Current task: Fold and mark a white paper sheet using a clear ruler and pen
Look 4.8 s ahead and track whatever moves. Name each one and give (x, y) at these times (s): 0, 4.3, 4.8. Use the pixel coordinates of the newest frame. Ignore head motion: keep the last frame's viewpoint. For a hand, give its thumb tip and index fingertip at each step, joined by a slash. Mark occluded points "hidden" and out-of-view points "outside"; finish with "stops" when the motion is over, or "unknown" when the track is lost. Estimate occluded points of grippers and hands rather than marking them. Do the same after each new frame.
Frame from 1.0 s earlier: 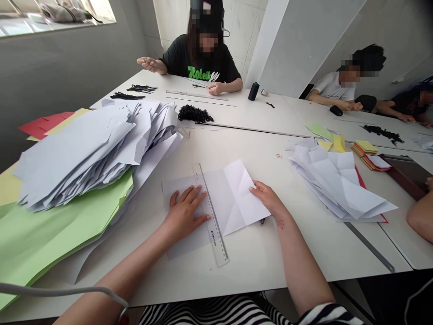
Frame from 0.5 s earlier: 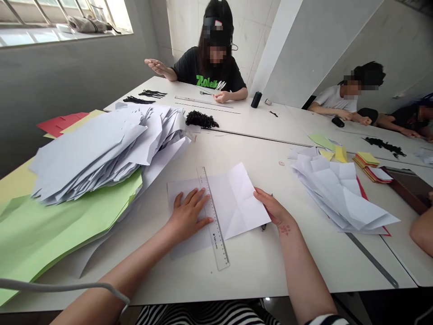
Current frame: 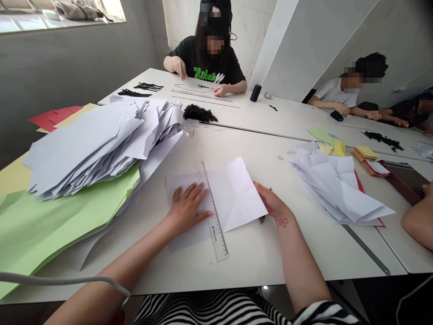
creased white paper sheet: (218, 200) (190, 205) (189, 210)
right hand: (256, 184)/(244, 183) (219, 191)/(210, 190) (214, 176)/(206, 175)

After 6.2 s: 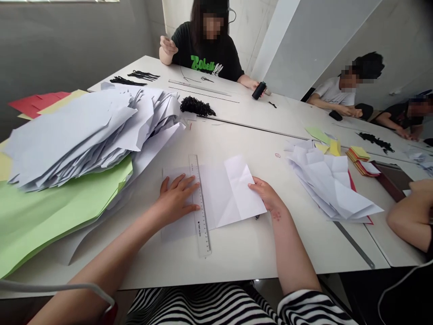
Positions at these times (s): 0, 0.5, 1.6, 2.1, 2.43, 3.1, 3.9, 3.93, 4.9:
creased white paper sheet: (215, 196) (221, 193) (226, 195) (228, 195) (227, 194) (225, 196) (228, 196) stops
right hand: (249, 185)/(244, 178) (257, 183)/(251, 177) (266, 177)/(255, 174) (263, 177)/(254, 175) (263, 177)/(254, 175) (262, 177)/(251, 177) stops

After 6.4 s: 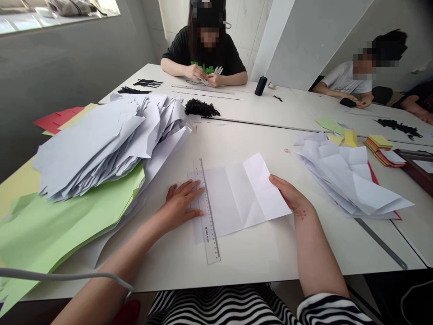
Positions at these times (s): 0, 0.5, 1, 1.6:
right hand: (270, 178)/(261, 177) (270, 178)/(261, 176) (270, 178)/(261, 176) (279, 173)/(262, 180)

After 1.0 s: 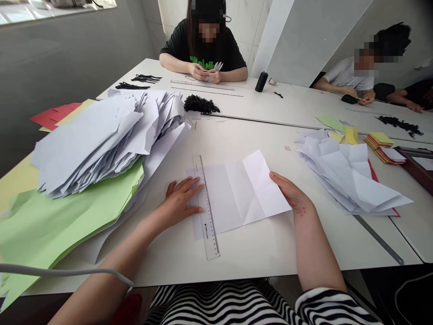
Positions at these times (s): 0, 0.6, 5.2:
creased white paper sheet: (238, 193) (239, 193) (184, 201)
right hand: (270, 175)/(261, 173) (278, 170)/(261, 178) (231, 262)/(216, 243)

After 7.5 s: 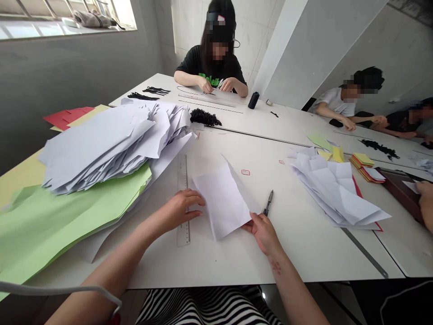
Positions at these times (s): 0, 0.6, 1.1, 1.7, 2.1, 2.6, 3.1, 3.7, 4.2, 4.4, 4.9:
creased white paper sheet: (222, 199) (230, 195) (230, 192) (231, 195) (229, 191) (229, 192) (231, 191) (231, 191) (232, 202) (233, 200) (221, 225)
left hand: (204, 213)/(206, 210) (213, 216)/(214, 218) (212, 212)/(212, 215) (211, 212)/(212, 215) (209, 212)/(207, 209) (200, 198)/(197, 198) (192, 180)/(189, 183) (201, 191)/(200, 174) (195, 213)/(200, 188) (195, 221)/(203, 205) (195, 262)/(218, 247)
right hand: (251, 211)/(246, 211) (249, 239)/(248, 237) (220, 225)/(208, 225) (237, 249)/(223, 249) (223, 234)/(211, 226) (218, 232)/(207, 223) (217, 232)/(207, 223) (220, 232)/(215, 217) (243, 245)/(241, 220) (254, 240)/(241, 227) (262, 239)/(252, 242)

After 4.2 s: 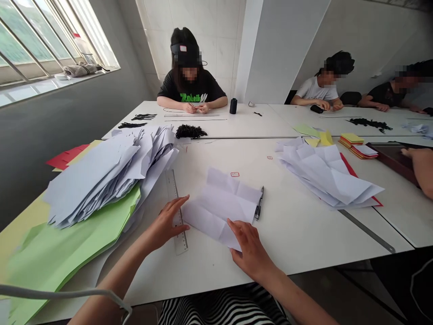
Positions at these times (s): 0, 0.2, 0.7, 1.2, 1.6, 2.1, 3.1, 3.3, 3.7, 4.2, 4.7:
creased white paper sheet: (221, 207) (221, 205) (212, 231) (218, 234) (220, 235) (222, 254) (235, 270) (237, 256) (227, 225) stops
left hand: (187, 224)/(189, 200) (187, 232)/(193, 215) (190, 271)/(209, 253) (185, 243)/(208, 231) (191, 236)/(216, 231) (203, 300)/(219, 254) (184, 258)/(197, 251) (190, 251)/(196, 248) (195, 246)/(185, 235) (203, 261)/(225, 253) (208, 265)/(229, 254)
right hand: (237, 246)/(229, 223) (246, 240)/(230, 230) (254, 237)/(245, 242) (261, 238)/(255, 243) (265, 244)/(253, 240) (266, 254)/(255, 244) (283, 249)/(274, 241) (283, 240)/(277, 239) (276, 234)/(281, 237) (274, 237)/(254, 236) (265, 243)/(248, 245)

